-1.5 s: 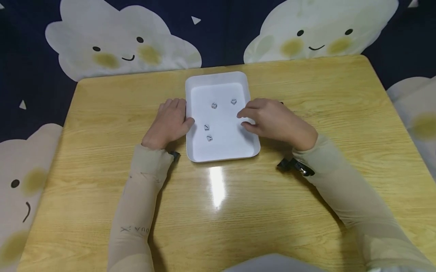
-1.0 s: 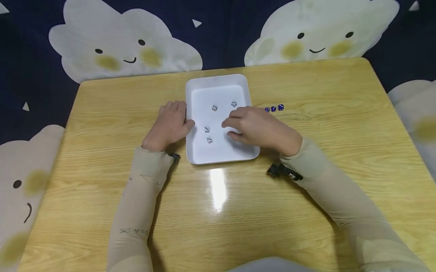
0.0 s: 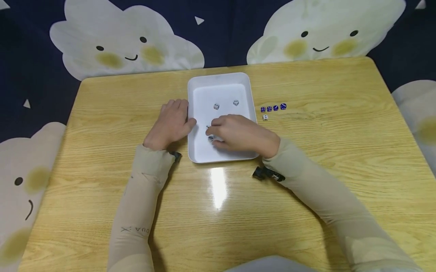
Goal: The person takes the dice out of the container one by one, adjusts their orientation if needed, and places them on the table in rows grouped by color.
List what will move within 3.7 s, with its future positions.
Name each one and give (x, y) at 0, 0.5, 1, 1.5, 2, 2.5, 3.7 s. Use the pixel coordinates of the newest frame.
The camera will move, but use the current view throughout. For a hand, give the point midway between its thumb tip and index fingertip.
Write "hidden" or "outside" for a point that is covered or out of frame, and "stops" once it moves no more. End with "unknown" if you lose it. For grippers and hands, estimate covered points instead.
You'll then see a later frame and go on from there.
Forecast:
white die: (211, 138) (212, 138) (211, 139) (212, 139) (214, 138) (219, 134) (259, 106)
right hand: (212, 139) (212, 140) (211, 140) (212, 141) (213, 140) (220, 134) (261, 106)

